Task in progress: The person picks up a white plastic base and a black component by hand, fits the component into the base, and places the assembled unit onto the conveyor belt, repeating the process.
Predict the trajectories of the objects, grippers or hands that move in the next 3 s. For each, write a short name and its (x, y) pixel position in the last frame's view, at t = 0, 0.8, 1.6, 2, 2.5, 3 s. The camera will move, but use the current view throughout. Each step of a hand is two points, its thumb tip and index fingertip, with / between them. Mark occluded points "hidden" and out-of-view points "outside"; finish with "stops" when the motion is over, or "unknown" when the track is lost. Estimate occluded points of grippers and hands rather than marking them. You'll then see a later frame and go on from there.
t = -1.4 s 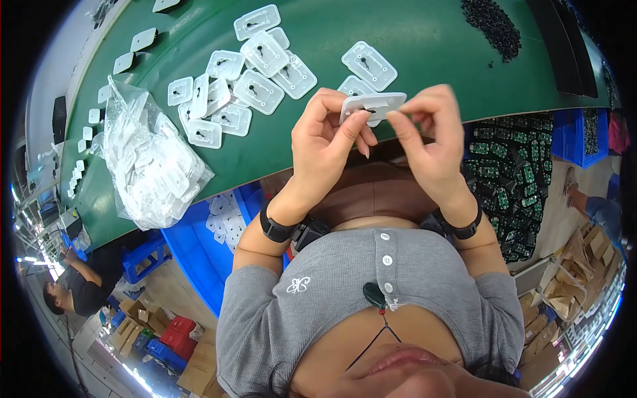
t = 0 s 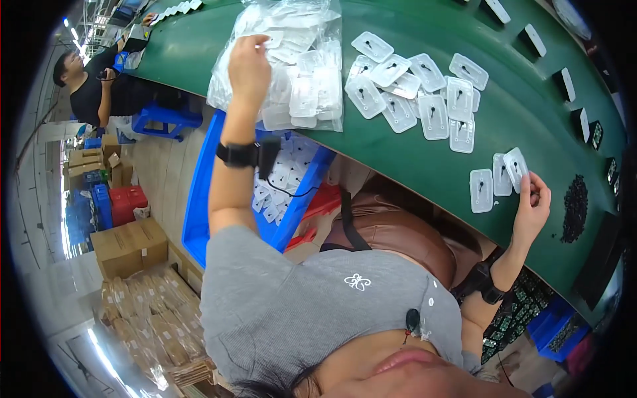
left hand: (264, 46)/(268, 38) (240, 49)/(242, 34) (242, 54)/(239, 47) (255, 39)/(256, 28) (242, 47)/(255, 36) (253, 44)/(257, 26)
right hand: (527, 176)/(531, 173) (555, 242)/(562, 238) (557, 244)/(559, 240) (559, 240)/(559, 242) (555, 234)/(555, 235) (553, 233)/(552, 234)

